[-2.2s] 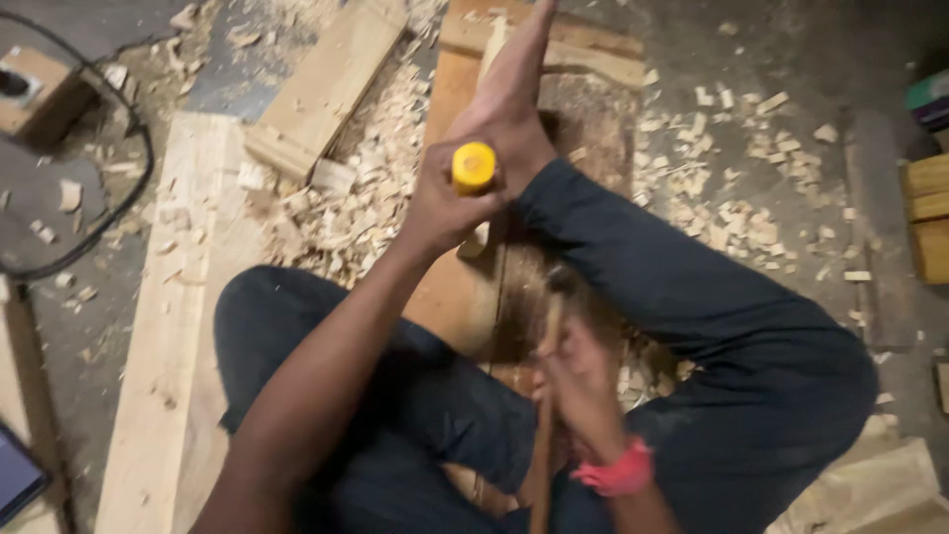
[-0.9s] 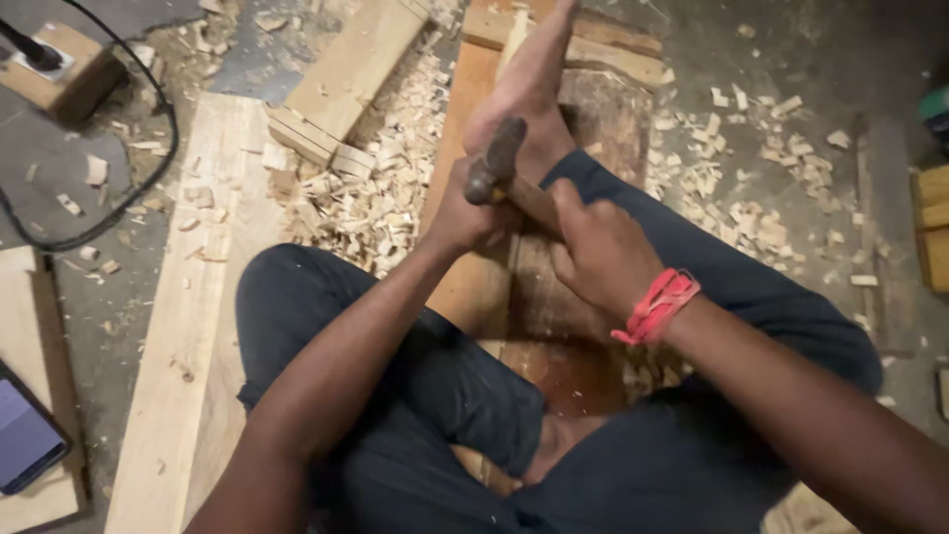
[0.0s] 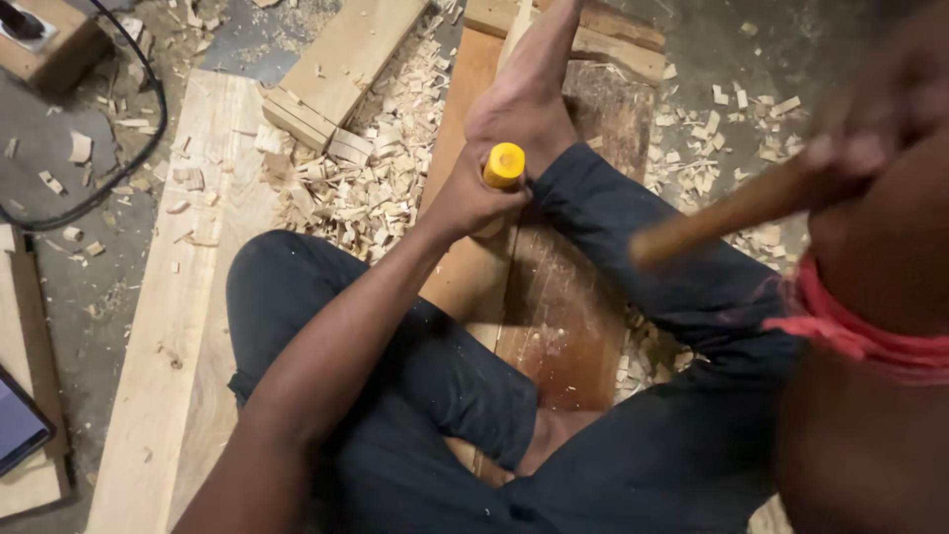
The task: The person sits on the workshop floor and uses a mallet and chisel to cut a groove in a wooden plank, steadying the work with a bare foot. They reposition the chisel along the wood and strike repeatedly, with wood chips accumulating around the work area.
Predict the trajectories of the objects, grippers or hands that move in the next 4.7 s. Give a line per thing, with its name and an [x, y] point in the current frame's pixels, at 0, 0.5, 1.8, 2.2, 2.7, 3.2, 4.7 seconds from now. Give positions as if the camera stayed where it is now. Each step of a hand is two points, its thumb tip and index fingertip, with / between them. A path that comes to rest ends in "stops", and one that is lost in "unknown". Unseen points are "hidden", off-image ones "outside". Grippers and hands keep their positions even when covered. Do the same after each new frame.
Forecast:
yellow-handled chisel: [503, 168] [494, 178] [477, 142] [501, 146] [520, 153] [517, 161] [523, 155]
wooden-handled hammer: [771, 196] [653, 142] [638, 301] [641, 284] [705, 173] [739, 207] [733, 152]
left hand: [530, 195]/[519, 186] [519, 206]/[508, 197] [517, 162]/[500, 163] [533, 168]/[521, 152] [549, 182]/[540, 129] [543, 187]/[536, 151] [546, 188]/[537, 173]
right hand: [785, 96]/[816, 42] [612, 184]/[618, 171] [608, 330]/[607, 321] [607, 302]/[608, 290] [629, 171]/[646, 128] [683, 186]/[712, 106] [638, 177]/[648, 141]

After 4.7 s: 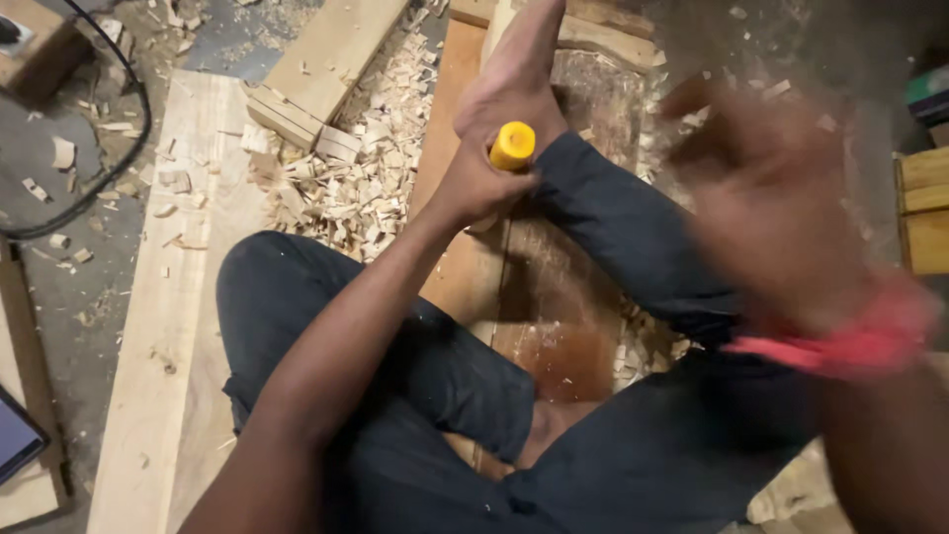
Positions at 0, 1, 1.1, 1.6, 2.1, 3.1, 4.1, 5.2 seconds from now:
yellow-handled chisel: [512, 148] [500, 181] [500, 201] [479, 154] [488, 147] [493, 150] [490, 172] [490, 192]
wooden-handled hammer: [719, 141] [546, 206] [573, 233] [668, 292] [648, 265] [591, 162] [521, 171] [519, 189]
left hand: [536, 182]/[526, 167] [520, 213]/[524, 178] [521, 212]/[512, 182] [522, 176]/[501, 175] [525, 166]/[509, 164] [528, 169]/[521, 148] [527, 188]/[521, 158] [529, 194]/[517, 175]
right hand: [625, 170]/[635, 132] [550, 255]/[557, 224] [556, 264]/[559, 251] [641, 312]/[653, 258] [620, 293]/[649, 215] [577, 194]/[603, 101] [528, 206]/[522, 138] [543, 220]/[539, 164]

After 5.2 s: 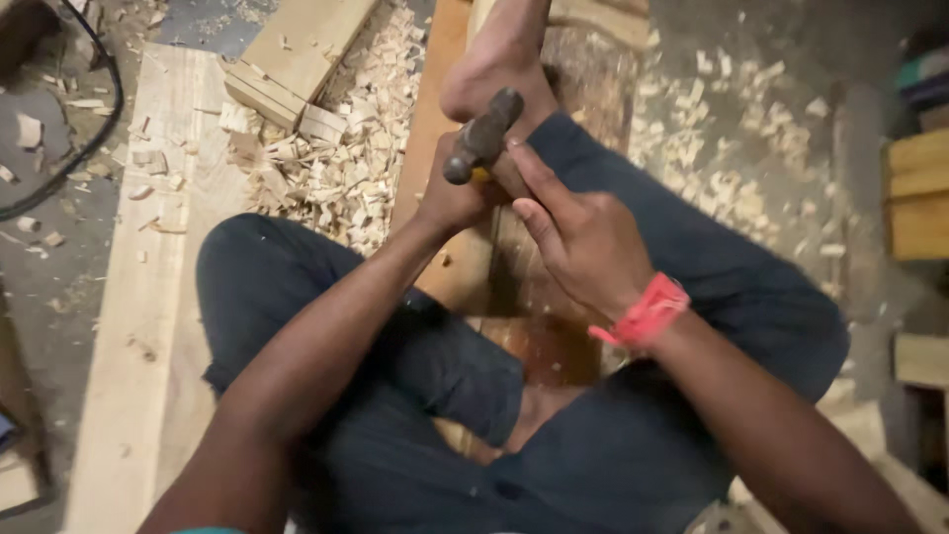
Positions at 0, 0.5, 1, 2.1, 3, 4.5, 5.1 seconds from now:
yellow-handled chisel: [479, 174] [485, 168] [491, 164] [541, 119] [532, 95] [512, 131] [485, 100]
wooden-handled hammer: [509, 171] [513, 180] [548, 172] [661, 316] [681, 268] [822, 78] [840, 96]
left hand: [519, 176]/[507, 156] [515, 199]/[513, 168] [507, 205]/[505, 186] [564, 155]/[560, 130] [559, 126]/[552, 110] [534, 165]/[533, 145] [516, 129]/[510, 120]
right hand: [533, 202]/[529, 145] [552, 204]/[556, 165] [575, 193]/[572, 162] [671, 323]/[657, 270] [675, 298]/[686, 229] [500, 108]/[499, 73] [468, 61]/[456, 56]

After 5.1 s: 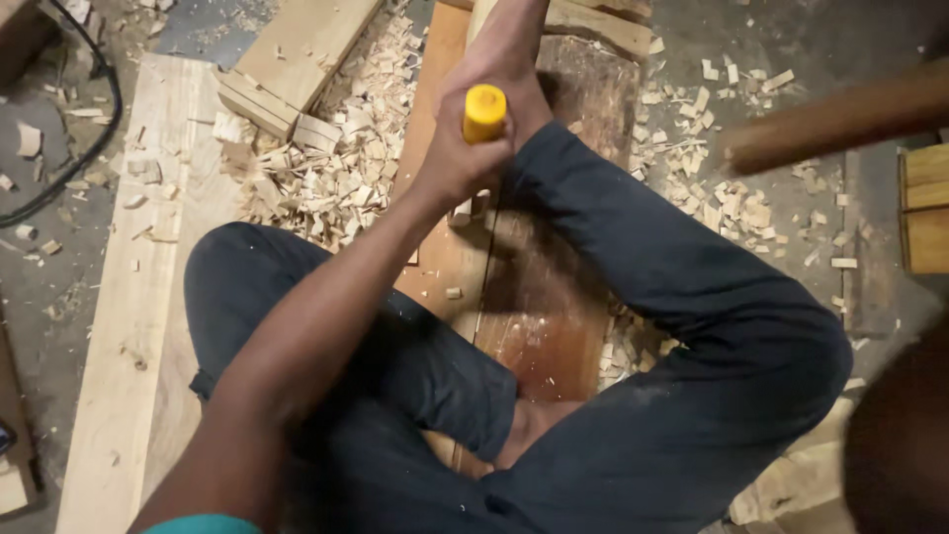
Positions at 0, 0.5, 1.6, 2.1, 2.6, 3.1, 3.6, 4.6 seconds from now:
yellow-handled chisel: [483, 116] [506, 121] [501, 157] [509, 128] [526, 148] [517, 163] [498, 169] [490, 176]
wooden-handled hammer: [853, 119] [878, 264] [808, 274] [665, 215] [778, 365] [765, 354] [600, 157] [543, 207]
left hand: [515, 145]/[509, 137] [531, 146]/[520, 125] [526, 184]/[514, 175] [539, 169]/[529, 147] [542, 180]/[542, 142] [537, 197]/[532, 176] [526, 201]/[525, 178] [514, 213]/[512, 193]
right hand: [465, 77]/[453, 71] [453, 80]/[447, 62] [721, 158]/[740, 116] [634, 258]/[641, 245] [787, 240]/[823, 206] [716, 160]/[735, 103] [615, 219]/[606, 181] [555, 253]/[565, 233]

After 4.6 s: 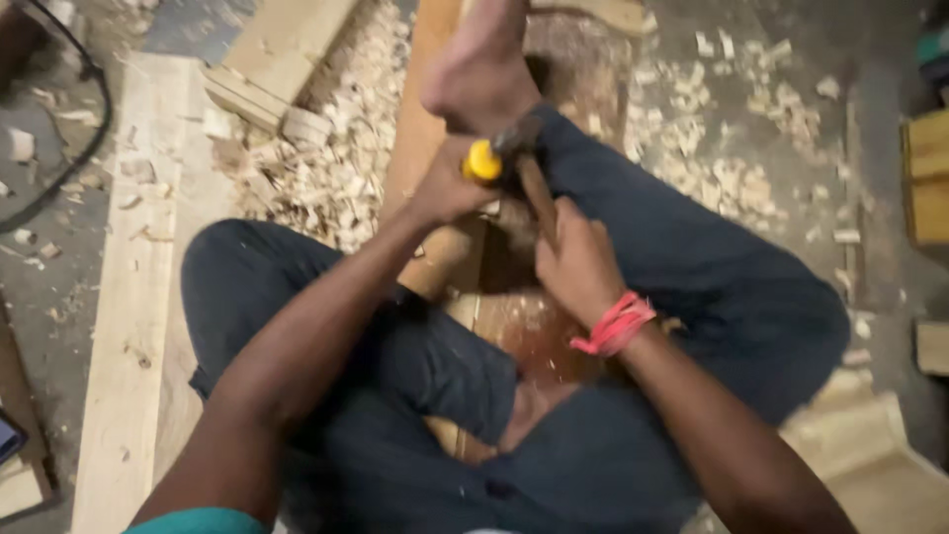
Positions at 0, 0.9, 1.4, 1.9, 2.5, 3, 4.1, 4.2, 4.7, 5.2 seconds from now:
yellow-handled chisel: [482, 162] [530, 127] [530, 125] [519, 104] [511, 121] [502, 136] [495, 193] [494, 199] [491, 148] [485, 151]
wooden-handled hammer: [535, 190] [701, 294] [692, 298] [756, 223] [590, 142] [566, 159] [530, 187] [548, 188] [766, 152] [670, 203]
left hand: [507, 198]/[505, 178] [548, 167]/[555, 134] [546, 166]/[551, 135] [536, 143]/[534, 110] [531, 158]/[526, 124] [521, 181]/[528, 150] [510, 196]/[508, 160] [506, 210]/[502, 182] [511, 185]/[510, 166] [504, 184]/[502, 171]
right hand: [549, 236]/[558, 215] [635, 301]/[655, 342] [627, 306]/[646, 347] [673, 253]/[675, 277] [602, 174]/[617, 182] [563, 198]/[583, 210] [541, 216]/[554, 211] [548, 226]/[563, 223] [619, 175]/[641, 169] [669, 145]/[685, 134]

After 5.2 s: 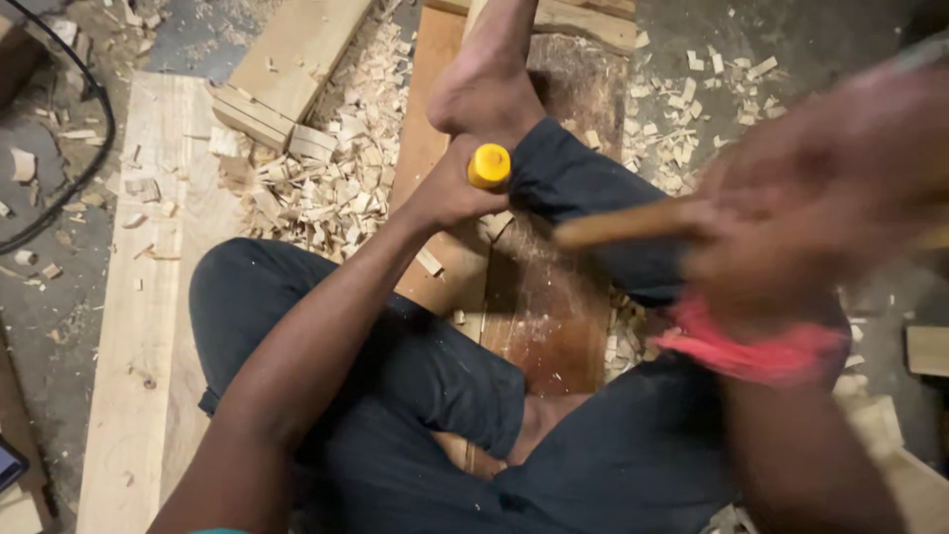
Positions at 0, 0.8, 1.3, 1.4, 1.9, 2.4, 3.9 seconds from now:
yellow-handled chisel: [488, 168] [543, 138] [543, 136] [543, 132] [539, 120] [525, 134] [507, 156]
wooden-handled hammer: [675, 220] [680, 297] [675, 307] [673, 309] [661, 303] [681, 262] [797, 140]
left hand: [506, 199]/[504, 187] [552, 178]/[556, 146] [547, 177]/[551, 152] [546, 174]/[552, 146] [547, 165]/[550, 135] [533, 177]/[537, 148] [517, 195]/[518, 173]
right hand: [674, 166]/[688, 155] [628, 317]/[646, 349] [623, 328]/[643, 360] [622, 329]/[642, 363] [612, 325]/[631, 362] [629, 283]/[644, 309] [466, 97]/[478, 80]

